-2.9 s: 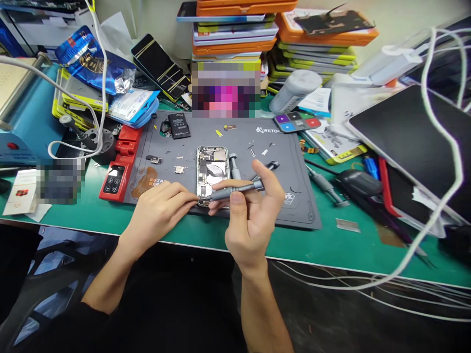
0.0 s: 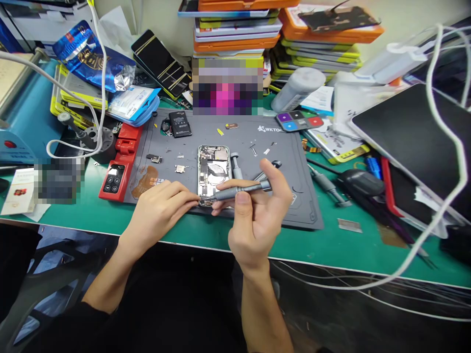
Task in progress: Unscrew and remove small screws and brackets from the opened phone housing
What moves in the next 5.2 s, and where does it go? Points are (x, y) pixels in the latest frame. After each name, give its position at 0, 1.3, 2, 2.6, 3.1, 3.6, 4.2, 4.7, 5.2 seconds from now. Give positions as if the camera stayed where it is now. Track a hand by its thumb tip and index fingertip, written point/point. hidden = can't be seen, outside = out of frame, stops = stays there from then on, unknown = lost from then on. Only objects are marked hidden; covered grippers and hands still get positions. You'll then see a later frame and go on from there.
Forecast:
grey precision screwdriver: (238, 190) (238, 193) (236, 190) (228, 193) (224, 192) (221, 192) (222, 195) (225, 193) (226, 201)
left hand: (196, 202)/(195, 199) (198, 201)/(195, 201) (197, 202)/(193, 202) (197, 202)/(193, 202) (198, 202)/(193, 202) (197, 202)/(193, 202) (196, 201)/(192, 201) (193, 199)/(190, 197) (175, 185)/(175, 176)
right hand: (239, 195)/(261, 162) (224, 199)/(262, 181) (223, 197)/(257, 177) (216, 199)/(243, 179) (213, 200)/(239, 177) (225, 196)/(234, 175) (229, 197)/(232, 176) (224, 200)/(230, 182) (224, 202)/(231, 186)

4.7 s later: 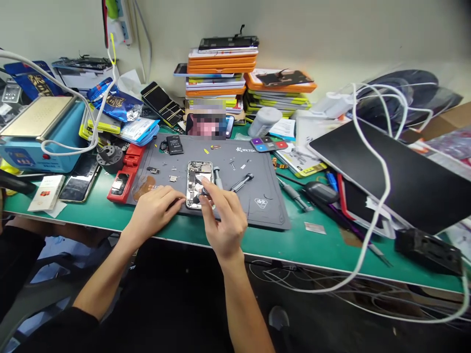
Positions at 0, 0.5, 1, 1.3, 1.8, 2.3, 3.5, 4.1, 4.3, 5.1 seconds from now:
grey precision screwdriver: (203, 191) (202, 196) (204, 197) (206, 197) (205, 197) (207, 196) (206, 194) (209, 194) (262, 193) (249, 190)
small black and silver phone component: (152, 170) (152, 170) (154, 170) (154, 171) (176, 200) (176, 201) (178, 199) (180, 201) (191, 199) hidden
left hand: (183, 201)/(182, 200) (169, 189)/(170, 183) (154, 167)/(153, 168) (154, 168)/(152, 171) (176, 197)/(175, 197) (172, 190)/(170, 192) (177, 203)/(177, 195) (179, 205)/(178, 198) (194, 205)/(192, 197) (206, 216)/(213, 207)
right hand: (204, 199)/(203, 181) (204, 200)/(202, 183) (207, 198)/(209, 179) (207, 198)/(211, 179) (210, 197)/(212, 179) (211, 198)/(214, 178) (210, 198)/(213, 179) (210, 198)/(223, 178) (257, 196)/(288, 179) (245, 194)/(263, 177)

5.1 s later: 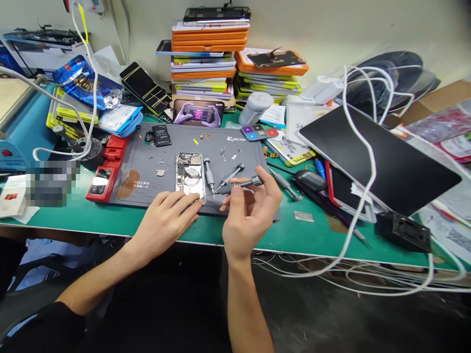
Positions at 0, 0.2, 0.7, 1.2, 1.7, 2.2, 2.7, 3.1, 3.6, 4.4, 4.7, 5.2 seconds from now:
grey precision screwdriver: (240, 184) (241, 185) (238, 185) (233, 187) (232, 187) (232, 188) (232, 188) (235, 189) (229, 190) (213, 192) (215, 192) (195, 188)
left hand: (196, 213)/(202, 203) (195, 214)/(200, 204) (199, 221)/(201, 204) (196, 220)/(201, 204) (195, 221)/(200, 206) (198, 227)/(203, 206) (200, 226)/(203, 205) (200, 224)/(203, 203) stops
right hand: (236, 188)/(255, 169) (235, 188)/(255, 169) (234, 189)/(258, 170) (230, 189)/(255, 171) (231, 190)/(255, 172) (230, 189)/(252, 172) (230, 190)/(251, 172) (234, 190)/(256, 172) (227, 193)/(242, 181) (214, 199)/(221, 190) (214, 199)/(226, 185) (199, 192)/(198, 182)

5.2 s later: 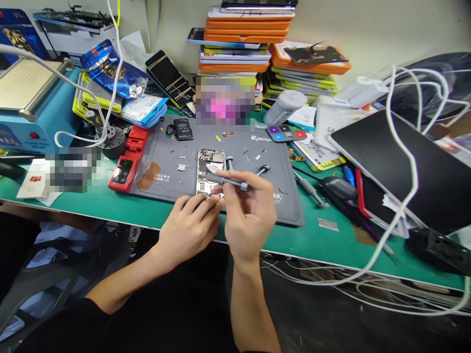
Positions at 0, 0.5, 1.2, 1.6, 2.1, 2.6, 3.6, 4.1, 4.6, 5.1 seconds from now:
grey precision screwdriver: (224, 181) (199, 185) (247, 185) (256, 196) stops
left hand: (216, 218)/(220, 205) (211, 220)/(212, 211) (214, 214)/(223, 200) stops
right hand: (227, 187)/(229, 176) (204, 192)/(201, 181) (254, 187)/(266, 172) (267, 193)/(275, 176) (265, 192)/(272, 175) (264, 192)/(270, 175) (265, 193)/(270, 176) stops

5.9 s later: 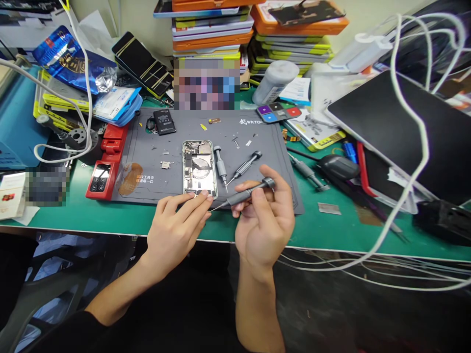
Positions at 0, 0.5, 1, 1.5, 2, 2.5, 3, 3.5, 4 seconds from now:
right hand: (257, 189)/(261, 170) (256, 189)/(262, 170) (255, 189)/(260, 170) (255, 190)/(260, 170) (255, 189)/(261, 170) (256, 189)/(261, 170) (256, 190)/(261, 171) (257, 189)/(262, 171) (266, 190)/(279, 171)

